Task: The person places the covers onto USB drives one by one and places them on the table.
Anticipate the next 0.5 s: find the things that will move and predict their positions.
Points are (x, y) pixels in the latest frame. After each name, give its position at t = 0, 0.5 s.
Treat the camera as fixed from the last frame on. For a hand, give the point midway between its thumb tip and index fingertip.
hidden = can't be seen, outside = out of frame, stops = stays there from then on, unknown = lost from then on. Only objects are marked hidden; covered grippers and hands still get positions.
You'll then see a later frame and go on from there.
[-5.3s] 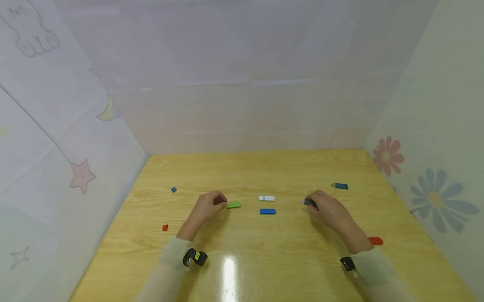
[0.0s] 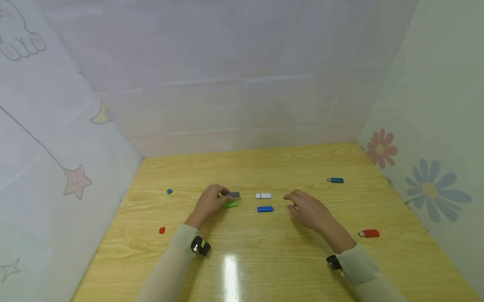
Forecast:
right hand: (292, 204) (308, 207)

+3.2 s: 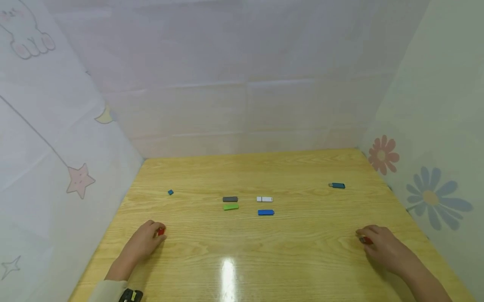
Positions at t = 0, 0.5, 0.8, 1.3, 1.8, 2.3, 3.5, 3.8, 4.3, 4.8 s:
red USB drive: (366, 240) (366, 240) (367, 240) (367, 239) (363, 232) (354, 228) (332, 222) (328, 221) (320, 220) (315, 218)
red USB cap: (161, 232) (161, 231) (161, 231) (162, 231) (171, 220) (180, 218) (201, 219) (205, 218) (211, 217) (216, 217)
left hand: (169, 235) (169, 236) (168, 236) (169, 234) (178, 223) (186, 221) (208, 218) (212, 219) (218, 218) (223, 218)
right hand: (365, 242) (369, 244) (370, 243) (374, 242) (368, 235) (359, 232) (336, 224) (332, 224) (325, 222) (319, 221)

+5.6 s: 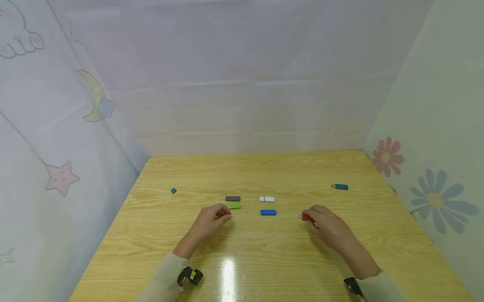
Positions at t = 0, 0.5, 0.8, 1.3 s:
red USB drive: (306, 217) (295, 216) (289, 217) (278, 218)
red USB cap: (229, 216) (239, 216) (243, 217) (252, 218)
left hand: (236, 217) (245, 218) (249, 220) (259, 219)
right hand: (311, 220) (301, 219) (294, 221) (283, 221)

